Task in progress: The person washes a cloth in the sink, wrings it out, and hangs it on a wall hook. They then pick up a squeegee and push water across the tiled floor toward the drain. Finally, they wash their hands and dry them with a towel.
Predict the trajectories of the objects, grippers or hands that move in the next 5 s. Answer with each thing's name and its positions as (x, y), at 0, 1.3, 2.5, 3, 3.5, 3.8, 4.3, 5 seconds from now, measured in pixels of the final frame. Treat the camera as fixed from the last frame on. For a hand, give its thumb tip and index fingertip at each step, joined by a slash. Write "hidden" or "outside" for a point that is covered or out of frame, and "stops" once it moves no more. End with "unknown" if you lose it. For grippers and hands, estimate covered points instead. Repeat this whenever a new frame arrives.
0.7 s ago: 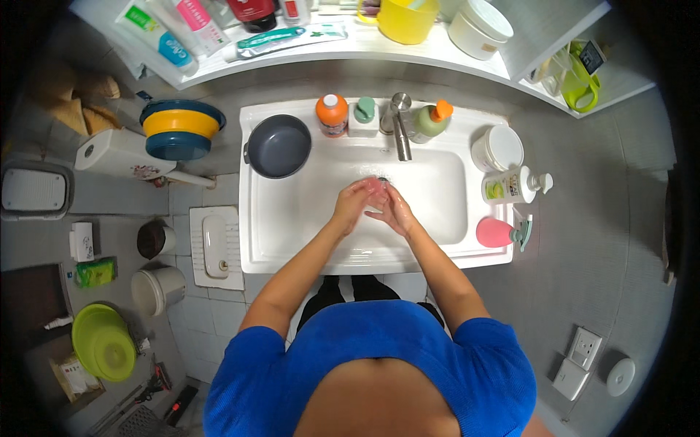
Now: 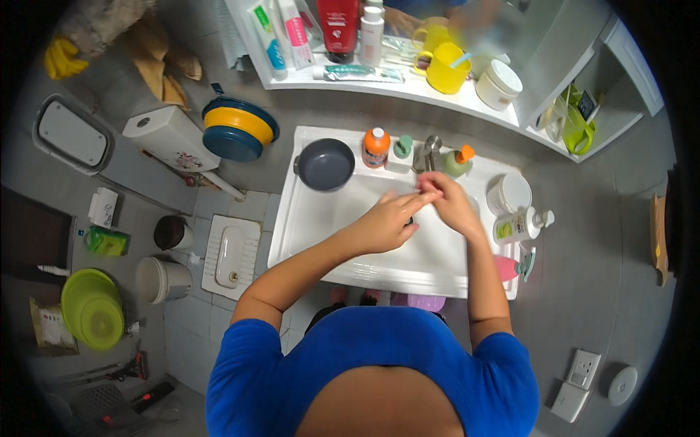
light blue hand towel: (233, 42) (206, 23) (204, 17) (184, 40) (165, 45) (163, 45) (178, 40) (200, 47)
left hand: (411, 227)/(432, 195) (197, 37)/(193, 34) (175, 58)/(175, 40) (175, 33)/(183, 20) (179, 21)/(199, 6) (170, 24)/(195, 8) (192, 6)/outside (186, 118)/(208, 119)
right hand: (428, 184)/(423, 184) (252, 138)/(244, 131) (199, 21)/(203, 8) (219, 93)/(197, 112) outside outside outside (235, 51)/(228, 37)

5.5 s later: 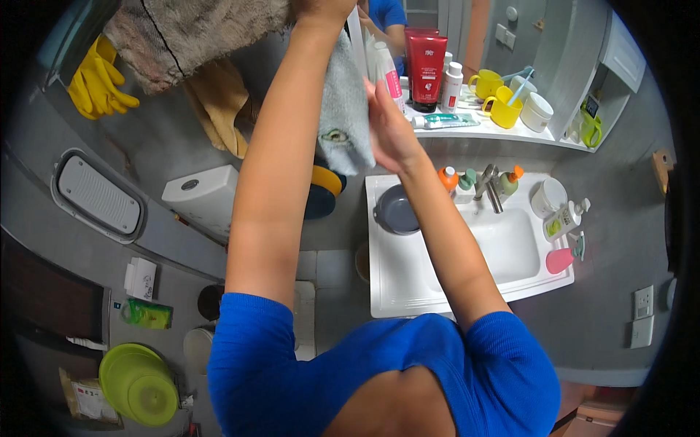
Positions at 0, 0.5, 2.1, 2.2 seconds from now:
light blue hand towel: (343, 109) (295, 65) hidden hidden
left hand: outside (353, 2)/outside (433, 362)/(436, 350) (443, 369)/(446, 357)
right hand: (368, 83)/(330, 73) (353, 71)/(312, 79) (533, 433)/(538, 427) outside

